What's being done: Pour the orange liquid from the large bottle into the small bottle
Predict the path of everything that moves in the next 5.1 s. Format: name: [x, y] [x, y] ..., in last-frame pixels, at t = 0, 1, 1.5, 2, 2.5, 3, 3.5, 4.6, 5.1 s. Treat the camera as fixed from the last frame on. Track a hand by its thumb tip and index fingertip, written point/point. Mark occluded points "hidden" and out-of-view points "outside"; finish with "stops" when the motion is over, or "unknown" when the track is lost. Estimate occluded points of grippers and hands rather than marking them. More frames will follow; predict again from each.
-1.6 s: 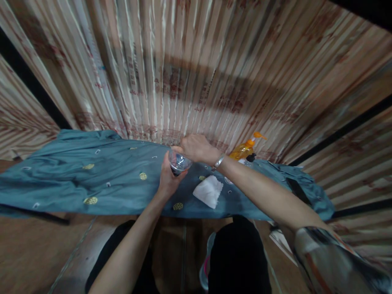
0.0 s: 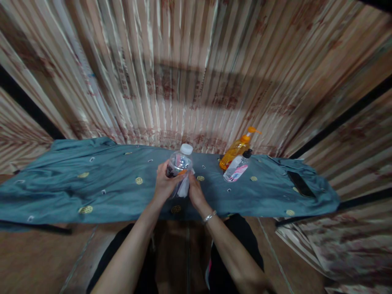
clear plastic bottle with white cap: [179, 168] [183, 179] [186, 173] [174, 173] [174, 175] [181, 178] [182, 177] [177, 172] [162, 171]
white tissue: [184, 185] [193, 171] [195, 162] [180, 160] [187, 184] [189, 167] [187, 168] [189, 185] [214, 174]
left hand: [178, 169]/[172, 161] [182, 169]/[180, 163] [178, 169]/[176, 163] [173, 167]/[167, 159] [176, 170]/[162, 158] [188, 180]/[169, 159] [186, 178]/[167, 160] [185, 176]/[163, 155] [172, 170]/[147, 153]
right hand: [192, 169]/[181, 169] [193, 161]/[183, 167] [199, 158]/[190, 163] [185, 168]/[180, 157] [187, 170]/[179, 177] [186, 153]/[180, 159] [189, 161]/[181, 156] [189, 177]/[182, 176] [214, 178]/[213, 174]

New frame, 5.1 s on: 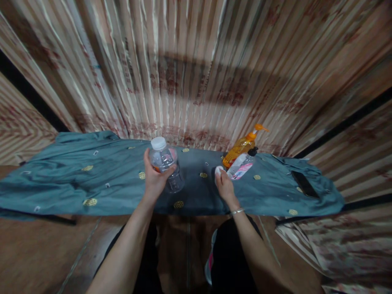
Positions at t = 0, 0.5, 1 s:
white tissue: [219, 171] [191, 180] [231, 184]
right hand: [218, 175]/[216, 171] [192, 191]/[184, 185] [230, 196]/[220, 189]

